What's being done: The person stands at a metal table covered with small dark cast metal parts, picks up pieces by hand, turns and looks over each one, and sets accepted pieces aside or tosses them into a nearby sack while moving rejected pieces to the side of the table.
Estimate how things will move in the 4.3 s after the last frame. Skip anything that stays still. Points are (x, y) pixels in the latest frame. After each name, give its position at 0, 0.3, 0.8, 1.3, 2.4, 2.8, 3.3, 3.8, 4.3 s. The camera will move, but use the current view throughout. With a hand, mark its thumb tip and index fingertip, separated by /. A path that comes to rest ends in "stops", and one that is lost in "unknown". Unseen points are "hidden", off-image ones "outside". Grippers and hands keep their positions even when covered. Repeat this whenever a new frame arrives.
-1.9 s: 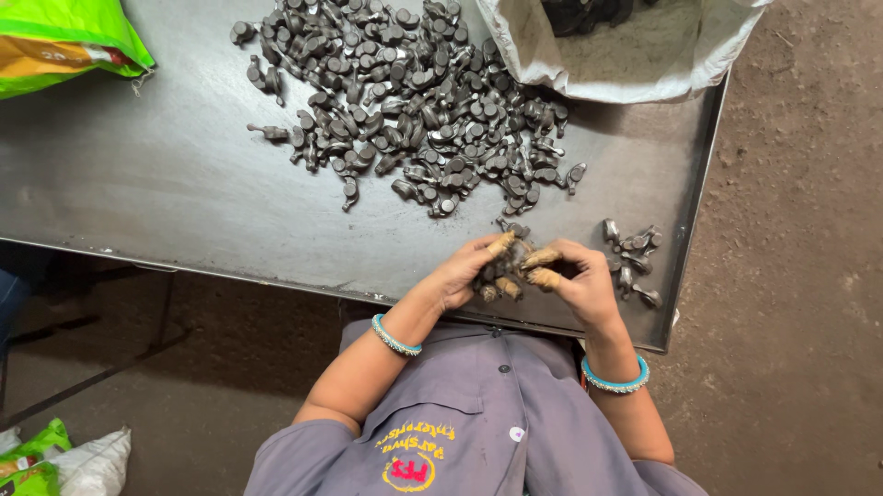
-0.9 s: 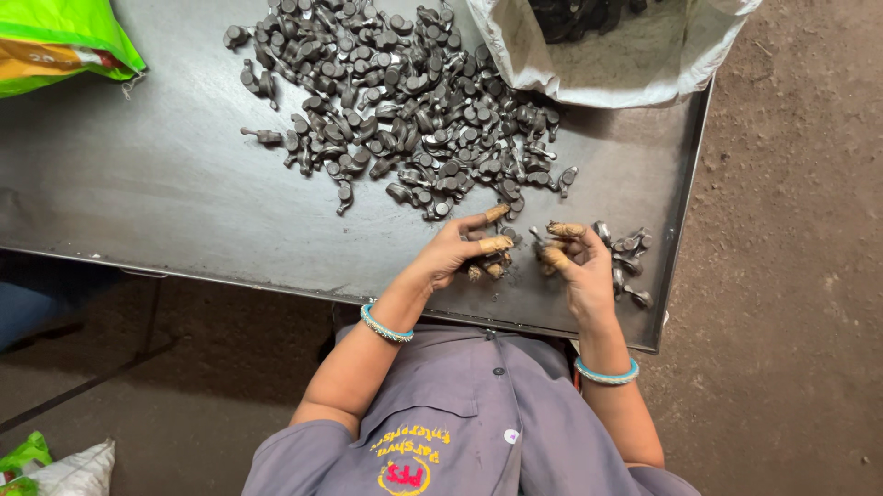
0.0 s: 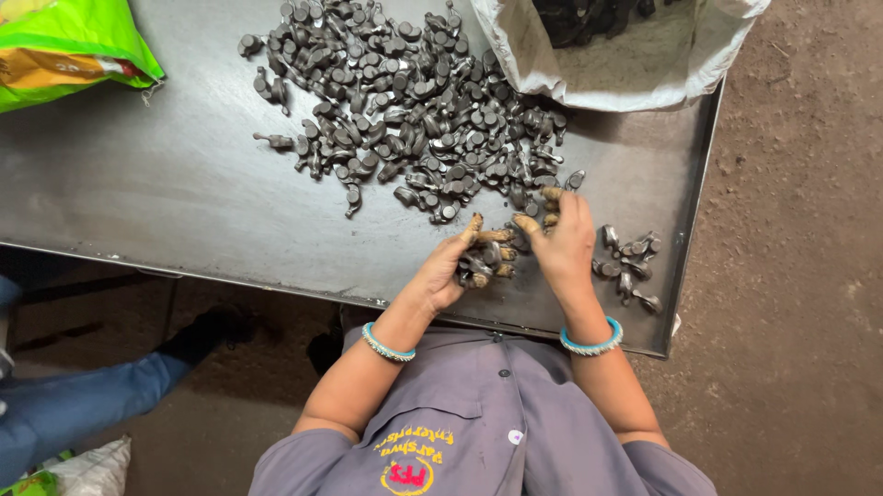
handful of dark metal parts: (477, 262) (469, 261) (482, 266) (468, 260) (505, 192) hidden hidden hidden hidden
dark cast metal part: (531, 208) (543, 208) (552, 253) hidden hidden hidden hidden hidden hidden
dark cast metal part: (519, 240) (519, 240) (519, 240) (519, 240) (563, 173) hidden hidden hidden hidden
left hand: (472, 222)/(501, 236) (457, 225)/(486, 237) (476, 235)/(506, 242) (458, 228)/(494, 230) (511, 153)/(530, 161) (565, 64)/(556, 21) (376, 212)/(316, 142) (395, 210)/(364, 145) (439, 206)/(403, 166)
right hand: (519, 220)/(547, 195) (531, 220)/(549, 197) (565, 253)/(554, 233) (535, 255)/(548, 219) (580, 177)/(569, 161) (571, 113)/(579, 98) (536, 194)/(541, 175) (538, 188)/(541, 170) (544, 196)/(546, 180)

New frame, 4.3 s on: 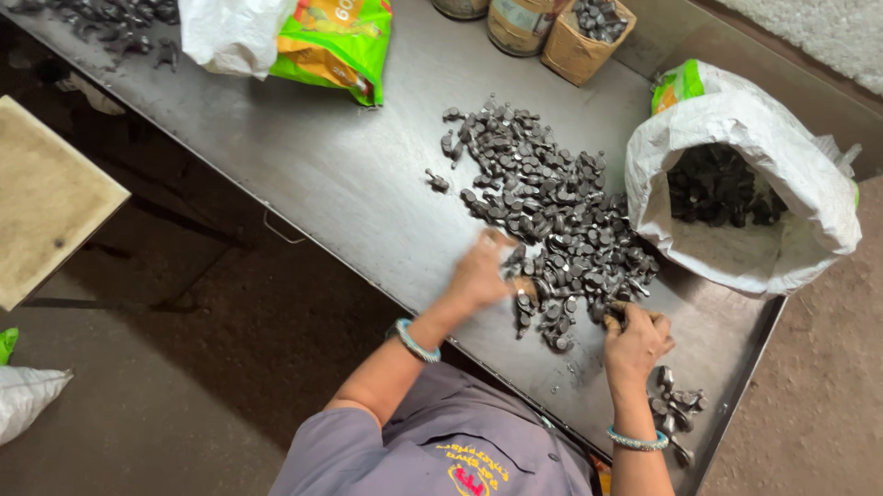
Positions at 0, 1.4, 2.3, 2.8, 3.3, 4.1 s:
dark cast metal part: (615, 316) (570, 366) (587, 371) (603, 373) hidden hidden
handful of dark metal parts: hidden hidden hidden hidden (527, 348) (534, 379)
left hand: (527, 286)/(511, 244) (548, 356)/(549, 356) (528, 342)/(511, 311) (569, 345)/(554, 339) (541, 331)/(544, 335) (554, 347)/(561, 371)
right hand: (610, 321)/(618, 308) (574, 372)/(575, 360) (600, 372)/(597, 356) (615, 379)/(605, 363) (579, 349)/(591, 341) (584, 373)/(581, 372)

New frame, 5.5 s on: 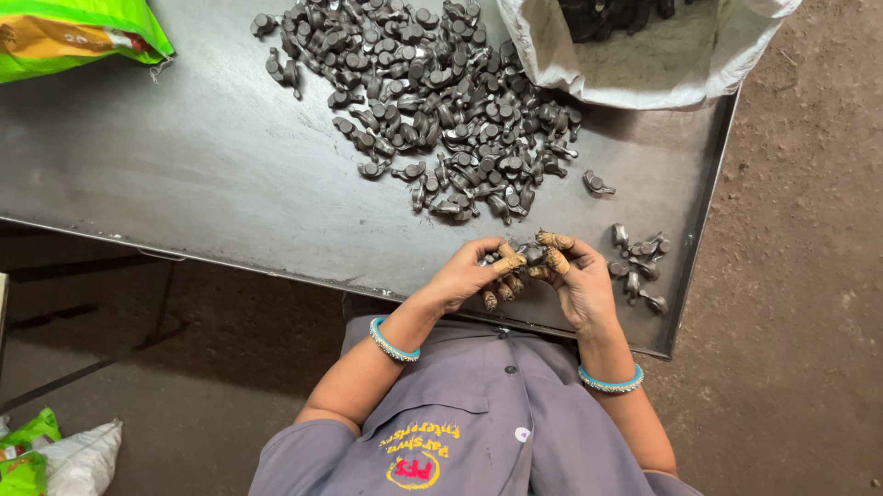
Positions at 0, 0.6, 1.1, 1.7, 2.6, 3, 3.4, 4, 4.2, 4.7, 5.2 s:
dark cast metal part: (531, 254) (529, 257) (586, 241) (666, 218) stops
dark cast metal part: hidden hidden (513, 246) (558, 251) hidden hidden hidden hidden hidden hidden hidden
handful of dark metal parts: (497, 276) (494, 276) (419, 221) (476, 248) (453, 248) (471, 259) (463, 249) (480, 260) (484, 268) (457, 244) (460, 247)
dark cast metal part: hidden hidden hidden hidden (509, 241) (541, 243) hidden hidden hidden hidden hidden
dark cast metal part: hidden hidden hidden hidden hidden hidden (516, 255) (486, 240) (489, 247) hidden hidden
dark cast metal part: hidden hidden hidden hidden hidden hidden hidden hidden hidden (511, 250) (555, 242)
left hand: (516, 260)/(516, 267) (521, 271)/(518, 268) (446, 221)/(428, 195) (502, 256)/(492, 231) (449, 218)/(467, 221) (470, 229)/(491, 234) (454, 222)/(482, 223) (486, 238)/(502, 243) (493, 243)/(505, 254) (450, 216)/(478, 217) (450, 218)/(475, 227)
right hand: (552, 252)/(547, 240) (546, 262)/(546, 244) (569, 245)/(582, 228) (572, 246)/(555, 233) (506, 248)/(514, 224) (558, 236)/(542, 235) (523, 248)/(529, 241) (508, 232)/(501, 220) (510, 238)/(509, 224) (502, 265)/(519, 237) (561, 239)/(551, 226)

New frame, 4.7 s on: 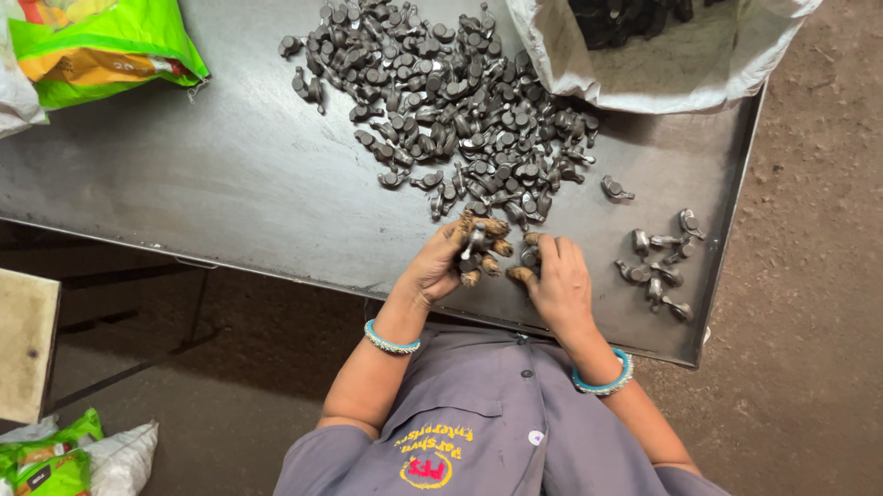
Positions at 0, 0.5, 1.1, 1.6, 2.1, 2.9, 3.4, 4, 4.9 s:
handful of dark metal parts: (475, 251) (478, 254) (517, 242) hidden hidden hidden hidden hidden hidden
dark cast metal part: (530, 256) (575, 248) (552, 236) hidden hidden hidden hidden hidden hidden
dark cast metal part: hidden hidden hidden hidden (518, 240) (547, 256) (521, 271) hidden hidden
dark cast metal part: hidden hidden hidden hidden hidden hidden hidden (537, 254) (578, 256)
left hand: (468, 223)/(496, 224) (469, 225)/(494, 234) (514, 209)/(545, 217) outside (440, 218)/(416, 167) (519, 274)/(511, 233) (508, 251)/(521, 257) (472, 249)/(436, 205) (517, 246)/(506, 242)
right hand: (520, 271)/(537, 243) (580, 245)/(570, 232) (560, 243)/(571, 224) (503, 223)/(506, 204) (517, 261)/(508, 247) (562, 262)/(566, 244) (536, 270)/(537, 251) (532, 272)/(538, 238) (588, 247)/(573, 244)

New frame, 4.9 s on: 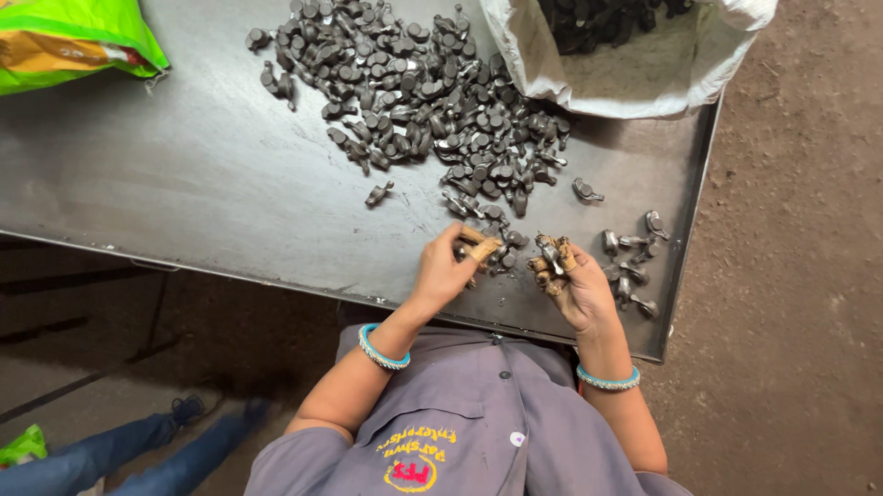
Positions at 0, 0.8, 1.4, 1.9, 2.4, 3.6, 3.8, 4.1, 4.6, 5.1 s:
handful of dark metal parts: hidden (465, 263) (473, 265) (450, 263) (468, 266) (480, 288) (481, 291) (482, 291) (460, 269) (449, 267)
dark cast metal part: hidden hidden hidden (495, 250) (526, 256) (518, 260) (518, 261) (520, 263) hidden hidden
left hand: (491, 247)/(481, 242) (466, 239)/(479, 247) (468, 233)/(495, 242) (460, 245)/(472, 232) (498, 275)/(498, 260) (505, 277)/(500, 275) (505, 276)/(500, 280) (504, 273)/(504, 281) (461, 231)/(480, 239) (465, 241)/(474, 236)
right hand: (559, 248)/(546, 245) (569, 240)/(560, 226) (522, 255)/(526, 238) (523, 276)/(537, 237) (537, 254)/(537, 239) (539, 262)/(533, 244) (540, 258)/(532, 244) (542, 257)/(532, 246) (496, 265)/(517, 242) (504, 258)/(526, 232)

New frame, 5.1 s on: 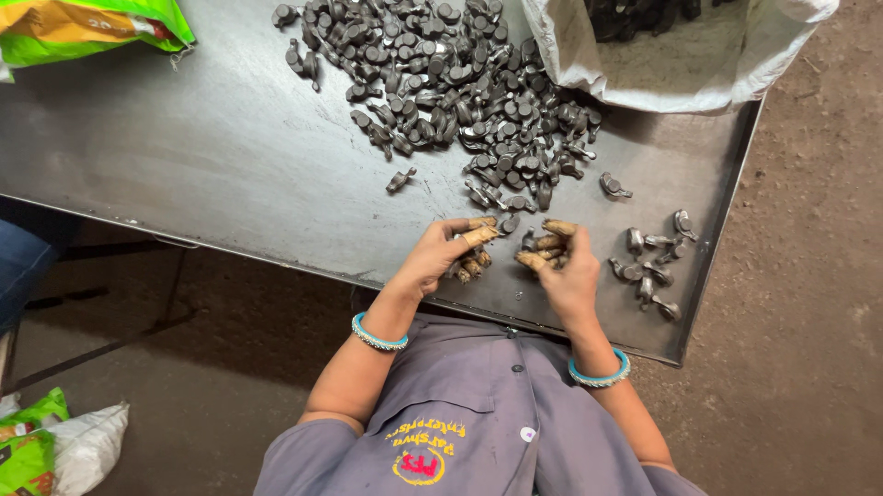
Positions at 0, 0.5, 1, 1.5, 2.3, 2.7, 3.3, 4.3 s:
handful of dark metal parts: (466, 258) (495, 261) (461, 248) (474, 250) hidden hidden hidden hidden
dark cast metal part: (531, 244) (558, 250) hidden hidden hidden hidden hidden hidden
dark cast metal part: (509, 223) (509, 223) (528, 233) (583, 231) hidden hidden hidden hidden
dark cast metal part: hidden hidden hidden hidden hidden (525, 225) (550, 250) (544, 258)
left hand: (485, 232)/(494, 228) (495, 226)/(514, 240) (453, 214)/(474, 227) (468, 210)/(500, 220) (454, 181)/(454, 134) (424, 194)/(395, 90) (499, 245)/(447, 164) (524, 259)/(527, 252)
right hand: (523, 251)/(548, 226) (565, 260)/(563, 241) (538, 247)/(536, 223) (594, 234)/(579, 221) (519, 207)/(517, 182) (522, 238)/(520, 216) (567, 255)/(569, 233) (562, 256)/(553, 245)

